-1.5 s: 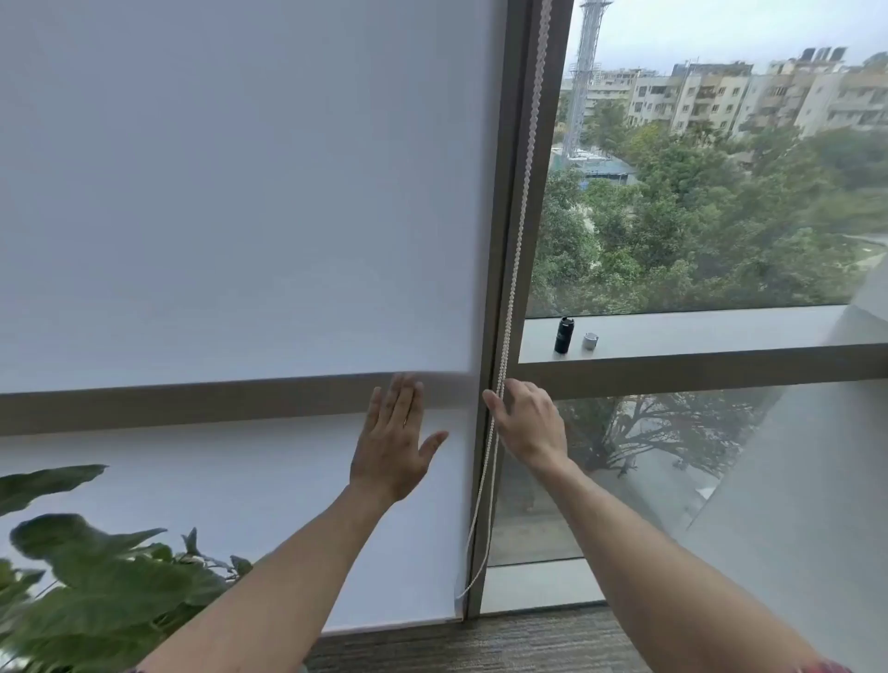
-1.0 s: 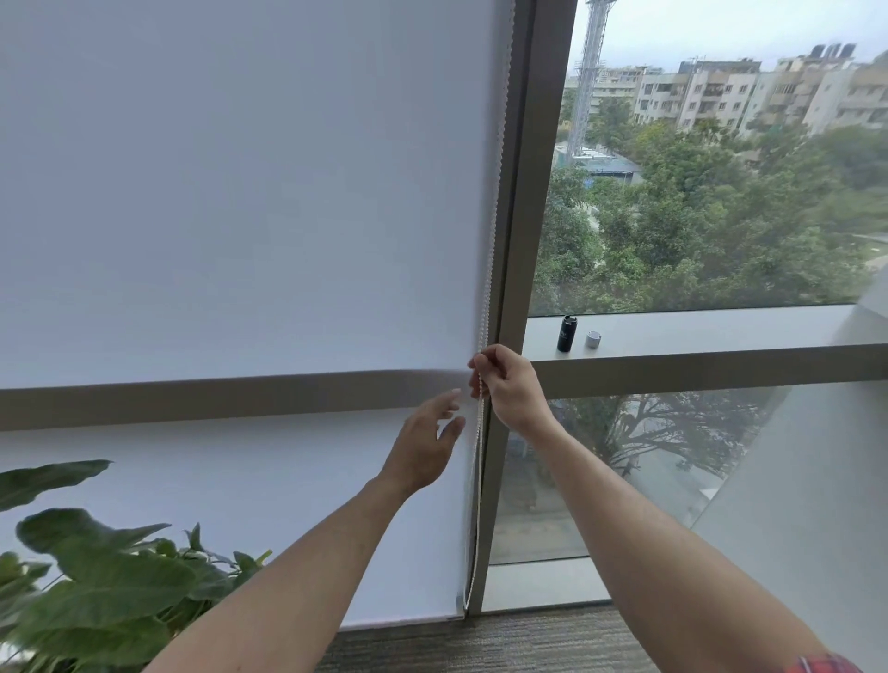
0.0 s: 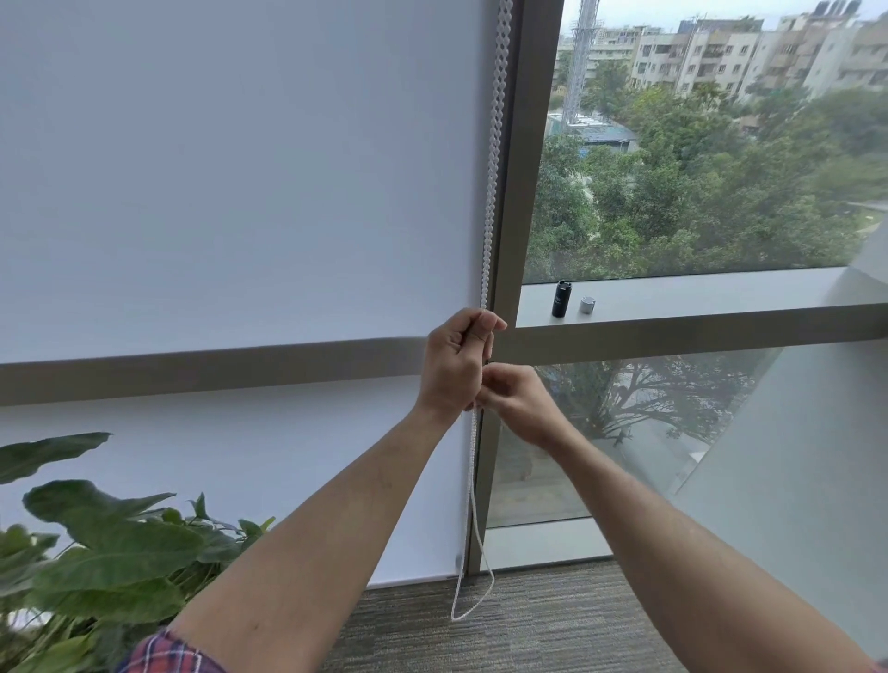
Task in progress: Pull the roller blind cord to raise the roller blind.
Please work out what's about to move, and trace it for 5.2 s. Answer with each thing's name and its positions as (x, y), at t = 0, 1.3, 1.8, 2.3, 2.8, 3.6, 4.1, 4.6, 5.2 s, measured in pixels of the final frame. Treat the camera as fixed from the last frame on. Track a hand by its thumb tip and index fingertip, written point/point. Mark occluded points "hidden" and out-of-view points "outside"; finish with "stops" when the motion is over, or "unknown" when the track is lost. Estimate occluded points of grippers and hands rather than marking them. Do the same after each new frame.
white beaded blind cord: (484, 319) (503, 326) (511, 311) (515, 317) (522, 309) (500, 308) (512, 327) (520, 316) (501, 329)
white roller blind: (239, 289) (254, 283) (263, 280) (262, 269) (260, 273) (250, 272) (252, 268) (253, 268) (248, 256)
left hand: (486, 315)/(502, 328) (496, 303)/(519, 297) (510, 299)/(541, 327) (506, 399)/(531, 424) (517, 425)/(541, 452) (495, 288)/(522, 319) (509, 361)/(520, 397) (512, 413)/(525, 447) (484, 321)/(517, 329)
right hand: (469, 387)/(464, 391) (494, 375)/(487, 405) (492, 411)/(488, 438) (518, 281)/(483, 288) (519, 292)/(499, 327) (482, 394)/(481, 428) (547, 285)/(490, 302) (525, 271)/(503, 300) (493, 388)/(481, 422)

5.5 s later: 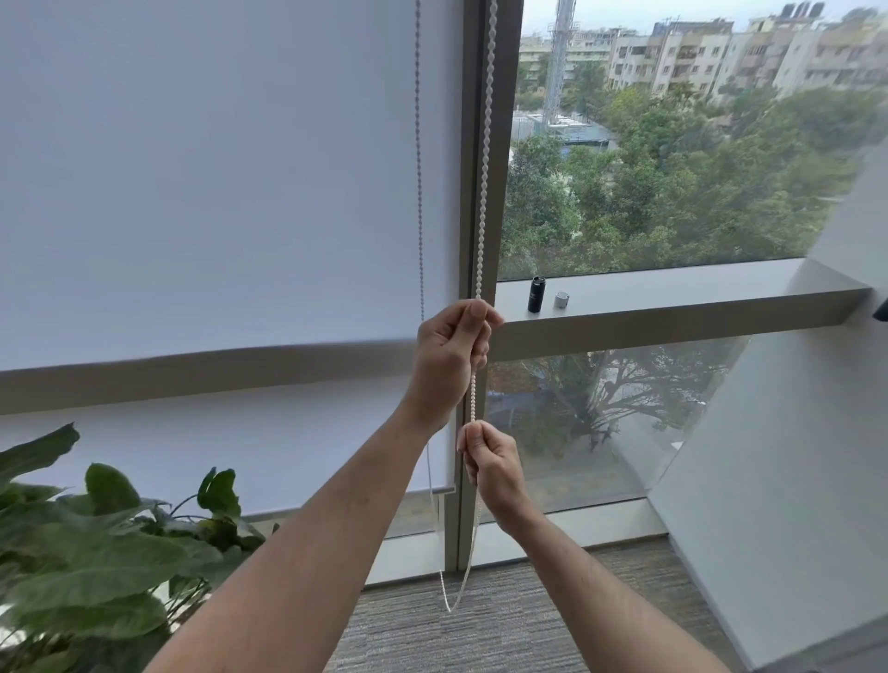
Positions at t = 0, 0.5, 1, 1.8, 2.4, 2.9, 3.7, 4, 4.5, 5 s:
white beaded blind cord: (479, 305) (474, 319) (482, 318) (487, 315) (482, 305) (476, 318) (481, 314) (478, 313) (463, 302) (488, 248)
white roller blind: (228, 255) (223, 251) (226, 247) (222, 238) (228, 221) (224, 215) (224, 196) (223, 184) (215, 170) (184, 102)
left hand: (479, 305)/(501, 325) (475, 363)/(490, 382) (477, 433)/(490, 453) (450, 364)/(480, 366) (476, 304)/(502, 323) (477, 361)/(487, 382) (470, 440)/(481, 468) (450, 344)/(480, 348) (460, 308)/(478, 340) (487, 352)/(493, 389)
right hand: (471, 423)/(459, 450) (486, 383)/(453, 397) (486, 254)/(446, 266) (480, 327)/(469, 356) (468, 422)/(460, 449) (488, 384)/(450, 397) (473, 350)/(455, 377) (468, 401)/(459, 430) (496, 359)/(455, 372) (505, 36)/(463, 64)

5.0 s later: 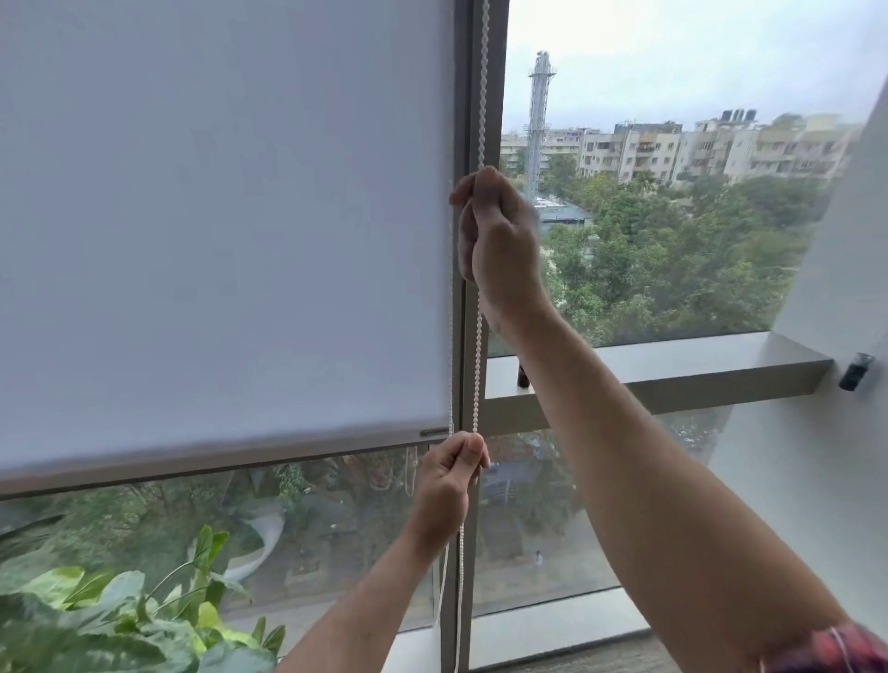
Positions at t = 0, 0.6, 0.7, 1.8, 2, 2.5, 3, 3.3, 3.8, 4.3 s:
white beaded blind cord: (479, 340) (480, 258) (480, 251) (483, 162) (479, 147) (493, 90) (487, 62) (490, 56) (491, 41) outside
white roller blind: (226, 230) (178, 144) (172, 134) outside outside outside outside outside outside outside
left hand: (480, 432)/(488, 468) (421, 265)/(464, 268) (438, 177)/(480, 184) (482, 259)/(504, 296) (471, 247)/(510, 282) outside outside (489, 71)/(522, 117) (483, 72)/(525, 142) outside
right hand: (487, 180)/(454, 201) (475, 266)/(450, 296) (473, 285)/(450, 318) outside outside (485, 119)/(458, 158) (542, 102)/(473, 118) outside outside (478, 32)/(443, 62)

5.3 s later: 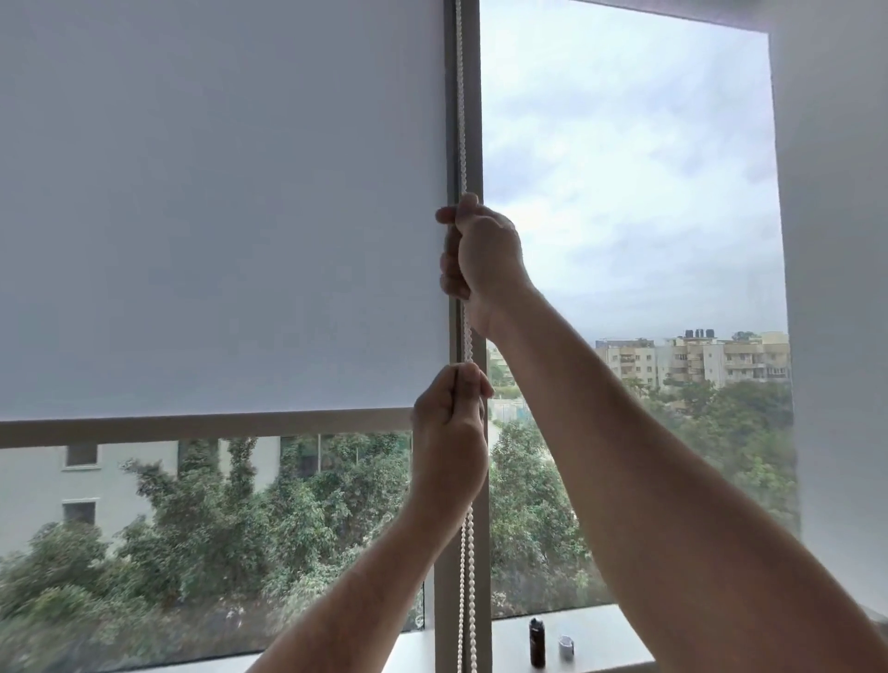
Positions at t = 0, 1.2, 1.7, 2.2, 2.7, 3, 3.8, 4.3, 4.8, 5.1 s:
white beaded blind cord: (468, 340) (470, 300) (468, 264) (462, 253) (446, 223) (453, 233) (457, 212) (464, 155) (464, 171) (471, 151)
white roller blind: (223, 218) (196, 125) (170, 72) (168, 40) outside outside outside outside outside outside
left hand: (466, 371)/(493, 401) (453, 170)/(485, 206) (467, 297)/(494, 337) (428, 268)/(482, 315) (448, 73)/(475, 125) (451, 132)/(476, 180) (461, 242)/(484, 294) (408, 184)/(448, 209) (455, 98)/(492, 100) (474, 167)/(519, 173)
right hand: (466, 205)/(438, 223) (481, 322)/(440, 365) (477, 155)/(436, 184) (469, 118)/(447, 123) (434, 256)/(411, 294) (448, 314)/(413, 356) (463, 90)/(426, 89) (456, 177)/(422, 193) (474, 228)/(447, 276) (519, 78)/(463, 115)

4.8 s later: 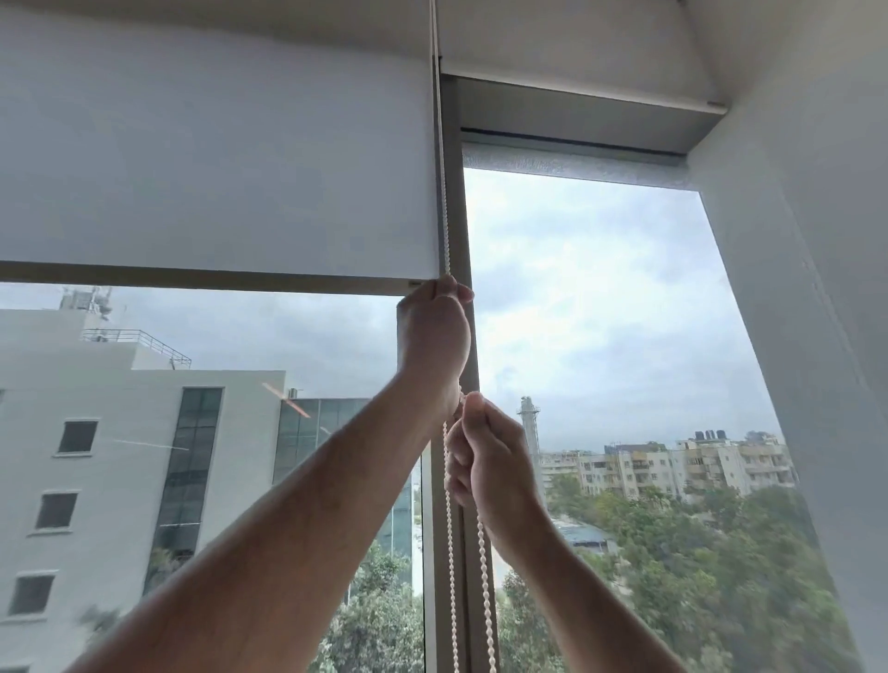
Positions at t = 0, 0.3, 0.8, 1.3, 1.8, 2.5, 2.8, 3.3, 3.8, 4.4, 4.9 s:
white beaded blind cord: (455, 347) (460, 332) (449, 346) (455, 335) (445, 316) (455, 321) (452, 275) (447, 310) (447, 299) (442, 316) (441, 298)
white roller blind: (216, 144) (214, 137) (188, 99) (194, 77) (187, 71) (140, 18) outside (166, 10) outside outside outside
left hand: (445, 289)/(474, 295) (463, 342)/(500, 350) (456, 424)/(484, 461) (421, 305)/(452, 332) (431, 301)/(470, 295) (461, 367)/(494, 390) (432, 402)/(474, 431) (442, 276)/(467, 269) (451, 347)/(478, 378) (420, 365)/(460, 396) (430, 275)/(449, 300)
right hand: (465, 392)/(443, 438) (495, 281)/(452, 303) (454, 287)/(425, 310) (457, 385)/(434, 418) (486, 346)/(442, 370) (469, 271)/(435, 249) (457, 320)/(424, 310) (446, 362)/(433, 400) (457, 262)/(432, 298) (447, 270)/(414, 247) (433, 362)/(405, 381)

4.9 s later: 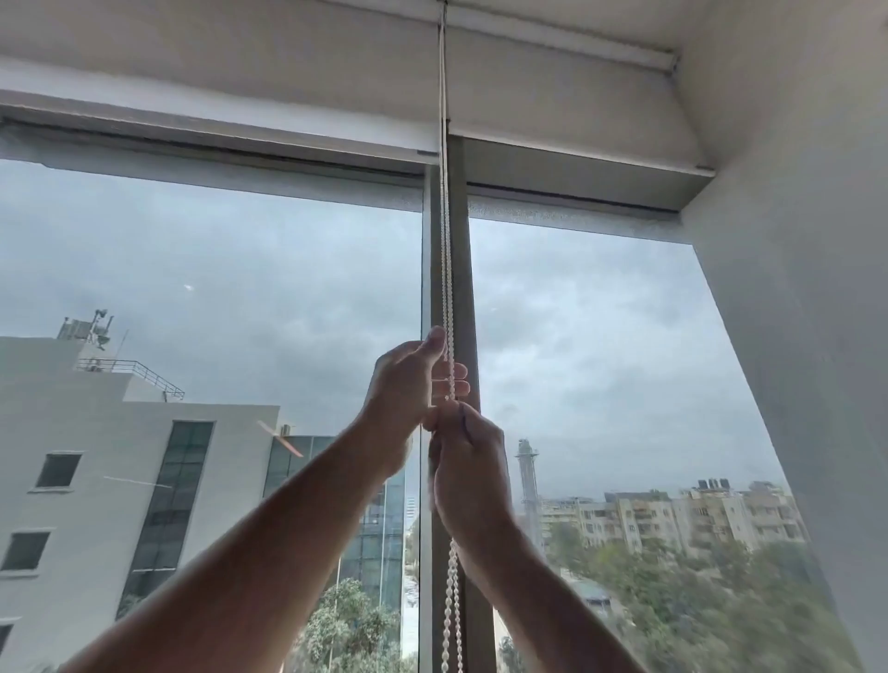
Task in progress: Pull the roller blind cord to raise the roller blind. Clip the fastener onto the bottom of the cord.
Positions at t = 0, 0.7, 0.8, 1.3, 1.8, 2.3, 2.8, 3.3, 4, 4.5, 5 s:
white beaded blind cord: (451, 354) (459, 359) (463, 355) (457, 332) (462, 338) (465, 339) (453, 341) (447, 388) (453, 637) outside outside
white roller blind: (219, 69) (220, 72) (221, 72) (202, 41) (208, 25) (213, 12) outside (202, 52) hidden hidden hidden
left hand: (440, 330)/(458, 354) (465, 402)/(496, 423) (462, 404)/(491, 424) (447, 441)/(478, 477) (458, 310)/(478, 340) (457, 350)/(484, 359) (452, 384)/(477, 420) (452, 473)/(473, 496) outside outside outside
right hand: (441, 417)/(414, 438) (496, 322)/(460, 358) (481, 309)/(454, 341) (466, 362)/(432, 341) (461, 387)/(437, 419) (510, 343)/(463, 393) (453, 336)/(437, 343) (443, 410)/(428, 417) outside outside outside

